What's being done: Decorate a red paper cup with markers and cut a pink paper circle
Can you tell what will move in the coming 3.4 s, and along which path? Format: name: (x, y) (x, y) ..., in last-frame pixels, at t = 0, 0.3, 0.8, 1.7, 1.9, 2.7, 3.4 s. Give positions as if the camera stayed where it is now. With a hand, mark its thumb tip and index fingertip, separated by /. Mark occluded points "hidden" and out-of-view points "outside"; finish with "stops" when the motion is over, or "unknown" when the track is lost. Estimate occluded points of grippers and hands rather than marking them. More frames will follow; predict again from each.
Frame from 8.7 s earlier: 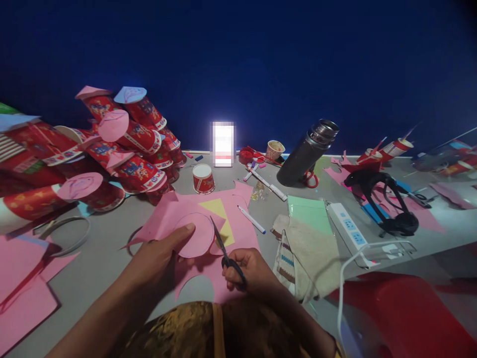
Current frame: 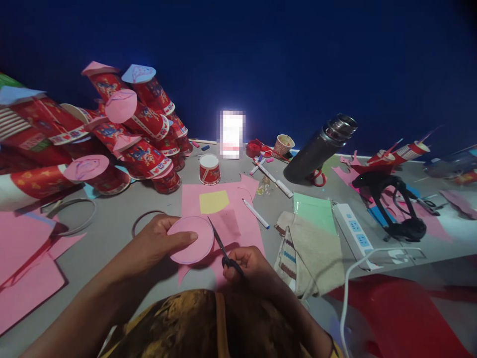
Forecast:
pink paper circle: (191, 240) (190, 240) (189, 245) (187, 242) (187, 246) (182, 253) (200, 221)
black-handled scissors: (224, 254) (225, 254) (224, 257) (224, 258) (224, 259) (222, 263) (245, 242)
pointed pink paper offcut: (227, 226) (227, 228) (226, 236) (224, 242) (224, 247) (215, 256) (204, 258)
left hand: (200, 238)/(194, 246) (201, 240)/(193, 248) (197, 244)/(193, 251) (194, 239)/(190, 249) (193, 242)/(188, 253) (192, 249)/(177, 264) (202, 220)/(209, 229)
right hand: (222, 279)/(230, 276) (222, 280)/(231, 277) (219, 281)/(229, 279) (219, 281)/(230, 279) (217, 283)/(229, 279) (216, 286)/(228, 284) (236, 255)/(243, 251)

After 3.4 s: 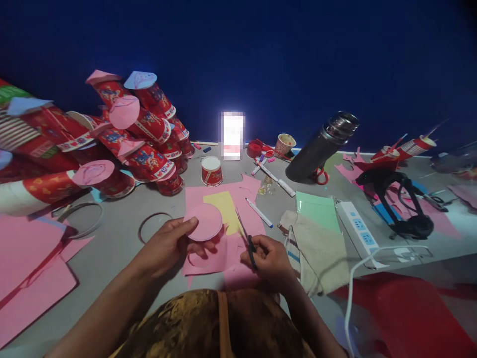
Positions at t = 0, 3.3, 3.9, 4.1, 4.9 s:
pink paper circle: (203, 222) (221, 221) (220, 222) (220, 222) (220, 210)
black-handled scissors: (248, 242) hidden (286, 206) stops
white marker with blue end: (259, 213) (268, 186) (251, 195) (236, 207) (235, 211)
pointed pink paper offcut: (209, 259) (139, 260) stops
left hand: (206, 221)/(213, 229) (212, 217)/(221, 220) (216, 228)/(221, 205) (213, 220)/(220, 205) (212, 215)/(216, 211)
right hand: (240, 255)/(246, 251) (265, 193)/(261, 192) (251, 212)/(245, 211) (240, 230)/(234, 232) (240, 232)/(232, 233)

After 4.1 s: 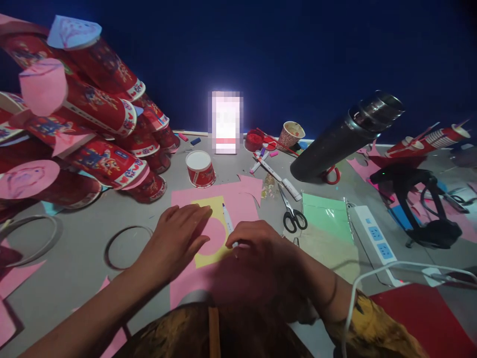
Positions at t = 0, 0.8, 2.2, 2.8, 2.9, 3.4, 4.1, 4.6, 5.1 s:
pink paper circle: (211, 236) (210, 223) stops
white marker with blue end: (229, 224) (229, 226) (221, 227) (218, 228) (218, 228) (218, 228) (218, 227) (213, 234) (214, 234)
left hand: (202, 232)/(210, 214) (200, 230)/(204, 224) (201, 246)/(207, 239) (200, 247)/(209, 237) (202, 246)/(208, 237) (205, 247)/(209, 239) (206, 248)/(210, 240) (203, 246)/(208, 246) (204, 246)/(209, 244)
right hand: (234, 250)/(227, 253) (235, 250)/(225, 252) (215, 226)/(211, 228) (209, 229)/(206, 231) (210, 227)/(206, 229) (208, 229)/(206, 230) (209, 230)/(206, 227) (203, 236)/(201, 233) (204, 235)/(204, 233)

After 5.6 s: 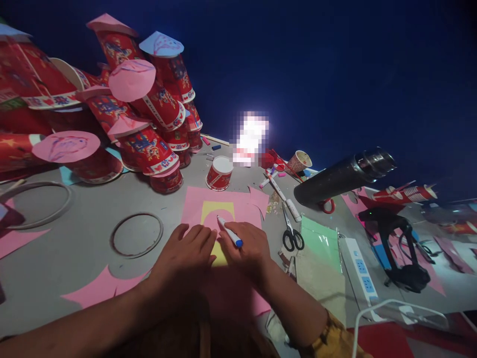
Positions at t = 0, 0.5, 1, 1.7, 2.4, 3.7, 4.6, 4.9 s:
white marker with blue end: (230, 233) (226, 232) (237, 233) (228, 234) (243, 233) (229, 234) (229, 236) (238, 233)
right hand: (222, 232)/(221, 228) (218, 232)/(218, 228) (229, 231)/(229, 226) (219, 233)/(220, 228) (236, 227)/(235, 230) (221, 233)/(218, 231) (218, 234)/(217, 233) (232, 231)/(229, 231)

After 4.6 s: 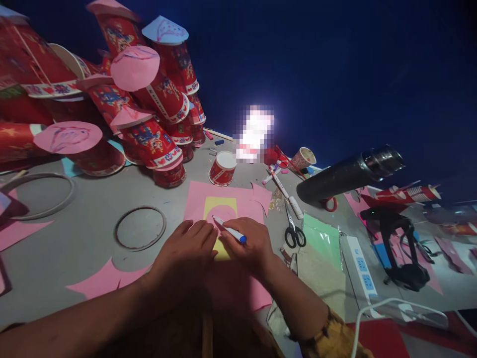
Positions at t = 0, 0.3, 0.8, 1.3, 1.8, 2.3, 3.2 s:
white marker with blue end: (232, 232) (241, 229) (241, 227) (232, 224) (232, 225) (246, 226) (245, 226)
right hand: (221, 229)/(220, 228) (235, 227)/(232, 227) (237, 225)/(232, 226) (225, 226)/(221, 222) (225, 226)/(220, 222) (239, 223)/(237, 225) (240, 223)/(237, 225)

